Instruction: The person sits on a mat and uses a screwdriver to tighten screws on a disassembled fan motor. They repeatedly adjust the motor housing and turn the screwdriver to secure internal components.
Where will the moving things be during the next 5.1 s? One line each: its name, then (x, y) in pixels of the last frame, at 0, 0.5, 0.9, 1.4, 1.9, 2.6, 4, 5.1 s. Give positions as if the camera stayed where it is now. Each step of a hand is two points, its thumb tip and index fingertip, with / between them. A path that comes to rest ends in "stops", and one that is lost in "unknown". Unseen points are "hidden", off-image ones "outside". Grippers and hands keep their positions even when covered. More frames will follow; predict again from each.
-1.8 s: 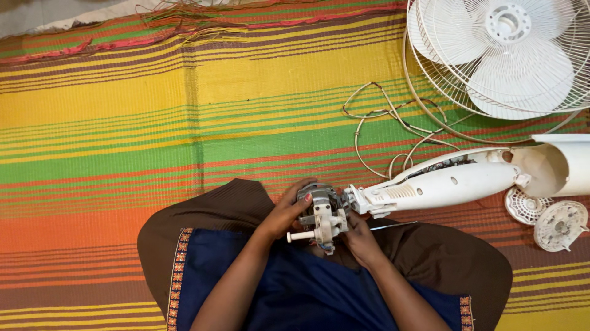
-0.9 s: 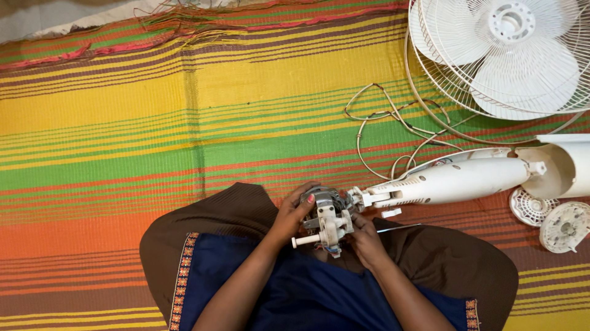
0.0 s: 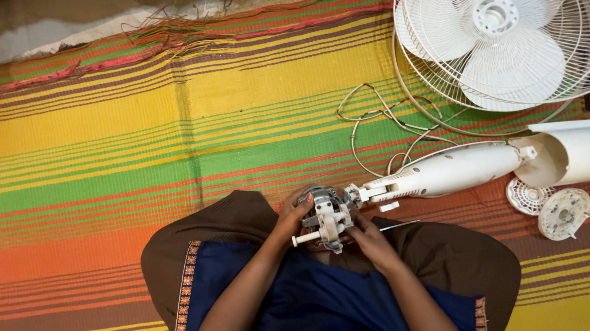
fan motor with white gearbox: (327, 217) (328, 218) (325, 217) (326, 217) (327, 217) (328, 217) (320, 200) (319, 198)
screwdriver with stars-and-stripes handle: (385, 228) (385, 228) (385, 228) (385, 228) (385, 228) (385, 228) (312, 274) outside
left hand: (312, 197)/(317, 187) (314, 198)/(318, 188) (312, 197)/(320, 189) (313, 196)/(317, 186) (314, 197)/(322, 188) (314, 196)/(321, 187) (304, 180)/(315, 177) (302, 179)/(315, 173)
right hand: (348, 229)/(344, 213) (359, 191)/(359, 186) (346, 195)/(342, 190) (345, 198)/(339, 190) (346, 200)/(338, 194) (338, 202)/(335, 195) (350, 238)/(344, 222) (361, 282)/(387, 284)

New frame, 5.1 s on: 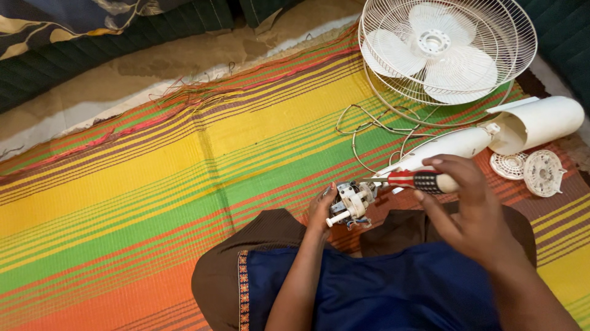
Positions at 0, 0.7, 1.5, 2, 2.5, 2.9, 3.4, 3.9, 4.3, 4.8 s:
screwdriver with stars-and-stripes handle: (412, 180) (402, 175) (401, 175) (401, 175) (399, 175) (397, 169) (401, 167) (395, 171) stops
right hand: (420, 193)/(440, 162) (405, 188)/(419, 156) (404, 190)/(417, 157) (404, 191)/(417, 158) (398, 187)/(420, 155) (405, 179)/(415, 144) (401, 177)/(416, 147) (392, 175)/(406, 153) (389, 162)/(400, 144) (382, 179)/(404, 147)

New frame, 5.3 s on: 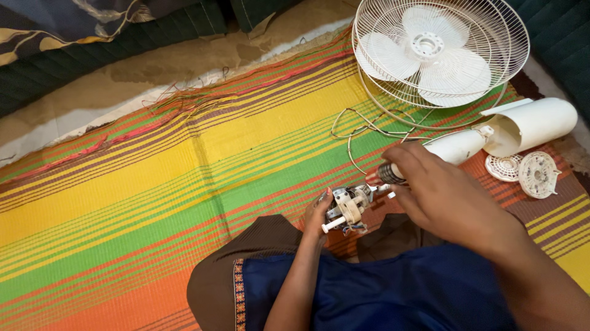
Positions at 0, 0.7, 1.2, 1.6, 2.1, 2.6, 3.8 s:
screwdriver with stars-and-stripes handle: (383, 175) (382, 177) (379, 178) (373, 177) (378, 177) (370, 173) (379, 169)
right hand: (392, 190)/(391, 149) (376, 184)/(400, 167) (387, 182)/(401, 166) (404, 188)/(382, 163) (388, 174)/(406, 162) (412, 179)/(381, 152) (394, 175)/(410, 158)

